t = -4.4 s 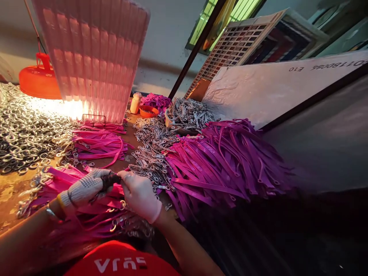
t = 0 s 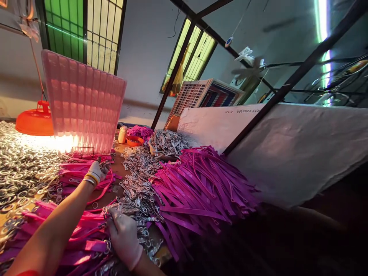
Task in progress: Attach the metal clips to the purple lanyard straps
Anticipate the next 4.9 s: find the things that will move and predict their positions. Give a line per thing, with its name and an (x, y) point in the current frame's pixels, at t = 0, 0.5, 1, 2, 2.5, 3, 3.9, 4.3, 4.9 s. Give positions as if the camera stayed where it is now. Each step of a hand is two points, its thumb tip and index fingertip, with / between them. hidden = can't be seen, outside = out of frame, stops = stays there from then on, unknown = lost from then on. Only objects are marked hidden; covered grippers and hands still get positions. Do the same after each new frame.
purple lanyard strap: (106, 186) (109, 191) (113, 197) (85, 213) (99, 219) hidden hidden hidden hidden
metal clip: (108, 212) (108, 211) (115, 208) (105, 216) (113, 220) hidden hidden hidden hidden
metal clip: hidden hidden hidden hidden hidden (124, 184) (103, 219) (105, 221) (104, 209)
right hand: (108, 218)/(106, 211) (111, 219)/(108, 212) (117, 210)/(114, 203) (107, 225)/(105, 209) (107, 227)/(117, 223) (124, 188)/(126, 189) (103, 228)/(100, 211) (108, 227)/(106, 214) (103, 211)/(107, 216)

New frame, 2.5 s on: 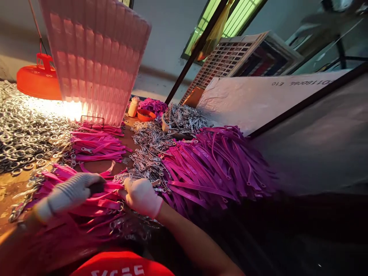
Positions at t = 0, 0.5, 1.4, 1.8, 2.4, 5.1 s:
metal clip: hidden (134, 156) (117, 186) (119, 187) (119, 178) (114, 192)
right hand: (120, 192)/(128, 189) (134, 159)/(136, 161) (117, 193)/(113, 178) (122, 193)/(119, 181) (118, 179)/(121, 183) (117, 194)/(119, 199)

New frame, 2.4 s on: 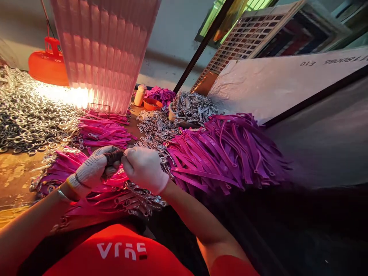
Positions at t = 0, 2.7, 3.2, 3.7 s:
metal clip: (122, 156) (118, 171) (114, 183) (132, 162)
right hand: (121, 157)/(124, 162) (121, 172)/(122, 177) (113, 184)/(119, 183) (133, 164)/(129, 163)

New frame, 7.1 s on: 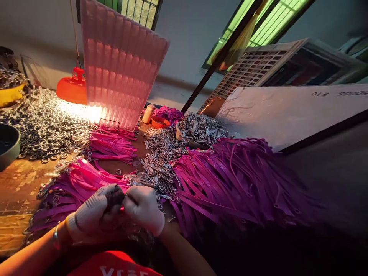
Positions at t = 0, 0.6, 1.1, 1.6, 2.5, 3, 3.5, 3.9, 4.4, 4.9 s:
purple lanyard strap: hidden hidden (117, 150) (116, 155) (114, 164) (114, 170) hidden hidden hidden hidden
metal clip: (124, 196) (137, 171) (144, 164) (142, 169) (126, 185) (125, 193) hidden hidden hidden hidden
metal clip: hidden hidden hidden hidden hidden hidden hidden (159, 164) (117, 187) (127, 191)
left hand: (122, 197)/(117, 199) (133, 176)/(132, 178) (134, 160)/(135, 161) unknown
right hand: (127, 198)/(131, 208) (141, 172)/(136, 169) (144, 167)/(142, 175) (147, 170)/(142, 165) (124, 191)/(124, 177) (125, 195)/(131, 193) (152, 172)/(153, 172) (160, 165)/(156, 164) (127, 191)/(119, 186) (130, 192)/(121, 188)

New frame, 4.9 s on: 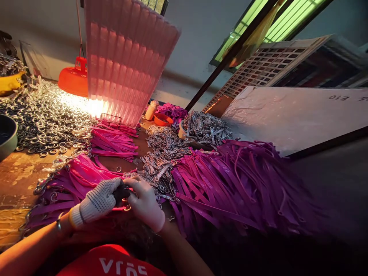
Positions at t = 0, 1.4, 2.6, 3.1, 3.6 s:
purple lanyard strap: hidden (114, 162) (106, 177) (111, 173) hidden
metal clip: (127, 190) (132, 175) (123, 193) (139, 185) hidden
left hand: (122, 196)/(125, 191) (126, 175)/(126, 182) (120, 194)/(119, 201) unknown
right hand: (130, 192)/(121, 186) (134, 179)/(129, 173) (126, 198)/(127, 192) (132, 188)/(140, 190) (163, 161)/(163, 157)

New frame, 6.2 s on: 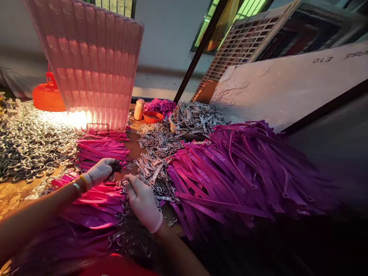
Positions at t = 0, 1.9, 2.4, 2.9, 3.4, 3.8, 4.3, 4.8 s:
purple lanyard strap: hidden hidden hidden hidden hidden (91, 165) (94, 166) (104, 180)
metal clip: hidden (151, 176) (111, 194) (100, 209) (111, 210) (131, 184) (130, 180) (111, 190)
left hand: (119, 167)/(120, 171) (74, 186)/(91, 186) (90, 204)/(91, 216) (93, 218)/(99, 211) (102, 221)/(102, 218) (126, 171)/(123, 173) (125, 163)/(124, 165) (107, 195)/(109, 200)
right hand: (127, 183)/(122, 178) (153, 183)/(149, 182) (114, 200)/(107, 197) (104, 208)/(98, 204) (112, 213)/(115, 221) (131, 187)/(127, 190) (133, 182)/(129, 175) (117, 194)/(113, 187)

